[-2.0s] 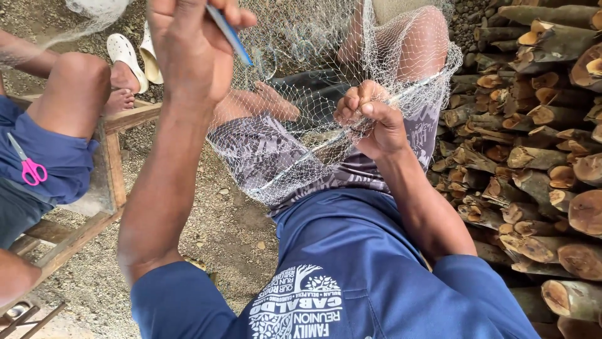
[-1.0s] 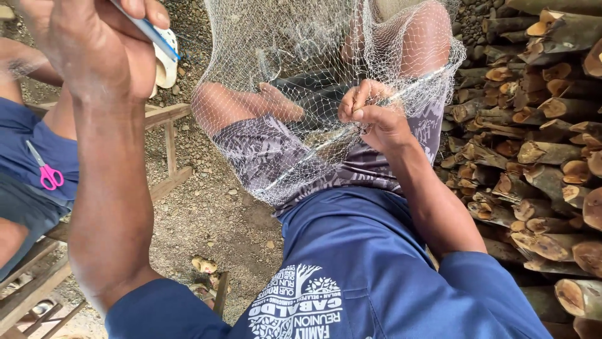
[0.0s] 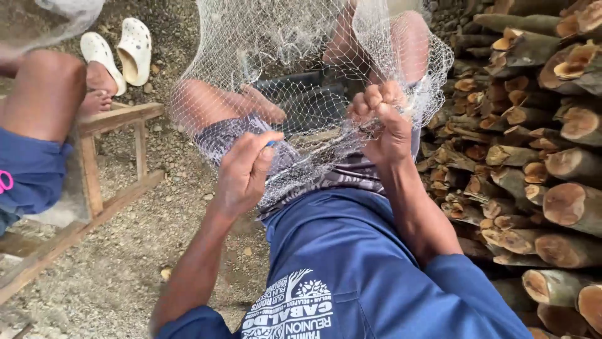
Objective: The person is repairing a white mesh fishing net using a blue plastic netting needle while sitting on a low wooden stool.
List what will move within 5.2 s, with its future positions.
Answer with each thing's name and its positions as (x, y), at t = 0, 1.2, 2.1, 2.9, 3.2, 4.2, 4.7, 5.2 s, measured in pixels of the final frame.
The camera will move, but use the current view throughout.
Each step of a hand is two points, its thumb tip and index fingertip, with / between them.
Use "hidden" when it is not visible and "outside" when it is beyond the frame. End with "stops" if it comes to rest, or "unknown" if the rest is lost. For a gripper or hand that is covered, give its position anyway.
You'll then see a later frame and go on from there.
blue plastic netting needle: (263, 148) (354, 106) (484, 226) (318, 145) (333, 108) (259, 156) (250, 137) (266, 142)
white mesh fishing net: (312, 94) (313, 77) (301, 89) (308, 81) (310, 71) (309, 85) (310, 88) (312, 83)
left hand: (261, 149)/(280, 135) (345, 122)/(362, 112) (454, 210)/(466, 187) (332, 123)/(340, 114) (338, 103)/(350, 99) (248, 152)/(267, 142) (265, 132)/(274, 119) (282, 134)/(291, 124)
right hand: (380, 107)/(389, 99) (361, 102)/(370, 96) (346, 104)/(359, 99) (368, 98)/(366, 97) (370, 93)/(368, 94) (337, 95)/(351, 88) (350, 90)/(359, 84) (355, 89)/(359, 84)

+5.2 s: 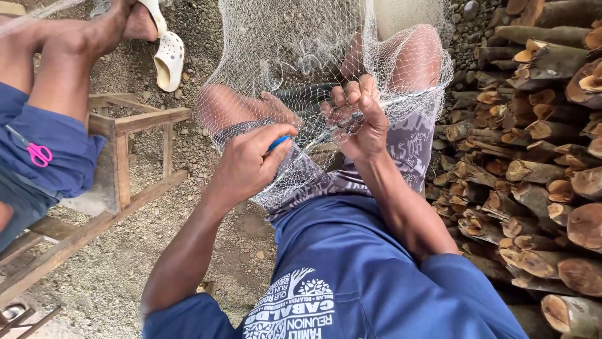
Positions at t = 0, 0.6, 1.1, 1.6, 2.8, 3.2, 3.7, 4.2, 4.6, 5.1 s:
blue plastic netting needle: (273, 147) (287, 185) (284, 184) (289, 193) (338, 212) (314, 182) (344, 121) (354, 110) (331, 131) (289, 103)
white mesh fishing net: (320, 94) (321, 99) (321, 98) (320, 100) (322, 109) (324, 101) (328, 91) (324, 85) (324, 91) (326, 92)
left hand: (288, 141)/(297, 132) (301, 182)/(311, 176) (298, 179)/(309, 175) (307, 188)/(316, 184) (347, 200)/(356, 197) (330, 181)/(334, 163) (335, 121)/(345, 114) (354, 112)/(362, 104) (313, 127)/(328, 125) (330, 120)/(325, 118)
right hand: (361, 100)/(365, 95) (340, 124)/(332, 98) (351, 119)/(345, 115) (354, 137)/(353, 133) (353, 153)/(352, 149) (361, 132)/(369, 127) (355, 136)/(361, 129) (345, 123)/(356, 117) (337, 122)/(341, 117) (341, 119)/(350, 115)

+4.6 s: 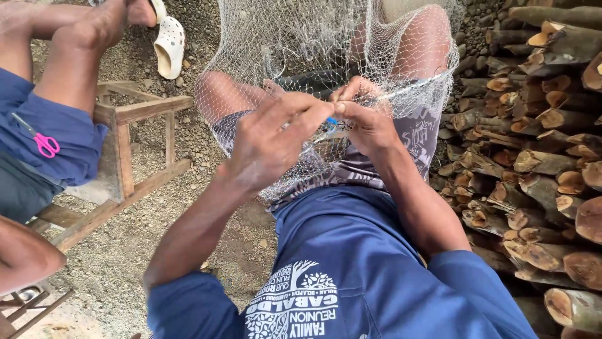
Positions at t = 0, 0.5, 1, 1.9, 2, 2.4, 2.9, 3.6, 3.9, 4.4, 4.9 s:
blue plastic netting needle: (329, 120) (285, 90) (303, 129) (299, 121) (298, 112) (221, 92) (184, 30) (170, 130) (280, 196) (322, 99) (325, 96)
white mesh fishing net: (325, 77) (326, 78) (326, 82) (326, 79) (324, 79) (322, 87) (322, 89) (323, 89) (319, 91) (322, 75) (319, 71)
left hand: (311, 116)/(326, 113) (328, 108)/(323, 106) (323, 160)/(338, 158) (312, 159)/(315, 157) (317, 146)/(325, 141) (198, 93)/(217, 82) outside/(182, 6) (157, 120)/(171, 122) (282, 186)/(294, 185) (323, 101)/(331, 91) (326, 98)/(330, 91)
right hand: (338, 109)/(342, 105) (342, 107)/(352, 102) (341, 106)/(351, 101) (341, 116)/(350, 108) (345, 115)/(352, 108) (347, 114)/(353, 109) (347, 117)/(352, 109) (357, 121)/(363, 112) (357, 122)/(364, 114) (370, 113)/(377, 107) (363, 109)/(371, 103)

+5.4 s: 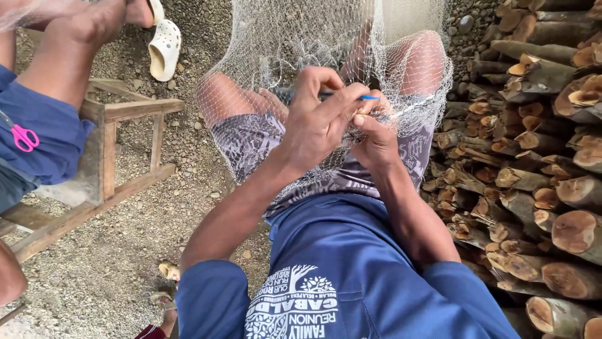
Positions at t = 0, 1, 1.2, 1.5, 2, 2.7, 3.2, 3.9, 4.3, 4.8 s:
blue plastic netting needle: (346, 96) (329, 155) (422, 221) (390, 197) (328, 130) (339, 127) (276, 174) (273, 195) (251, 185) (234, 167)
white mesh fishing net: (325, 75) (321, 90) (316, 96) (319, 100) (324, 89) (326, 86) (324, 94) (326, 98) (327, 102) (322, 107)
left hand: (356, 102)/(368, 87) (332, 147)/(338, 125) (419, 217)/(430, 215) (391, 197)/(399, 186) (328, 129)/(336, 120) (344, 132)/(351, 120) (254, 179)/(267, 172) (260, 187)/(274, 184) (236, 175)/(248, 169) (216, 154)/(226, 146)
right hand: (354, 121)/(364, 115) (353, 118)/(362, 113) (353, 114)/(359, 109) (353, 118)/(360, 111) (360, 119)/(365, 110) (350, 114)/(355, 107) (343, 109)/(354, 105) (342, 113)/(353, 106) (347, 117)/(353, 100) (348, 133)/(338, 118)

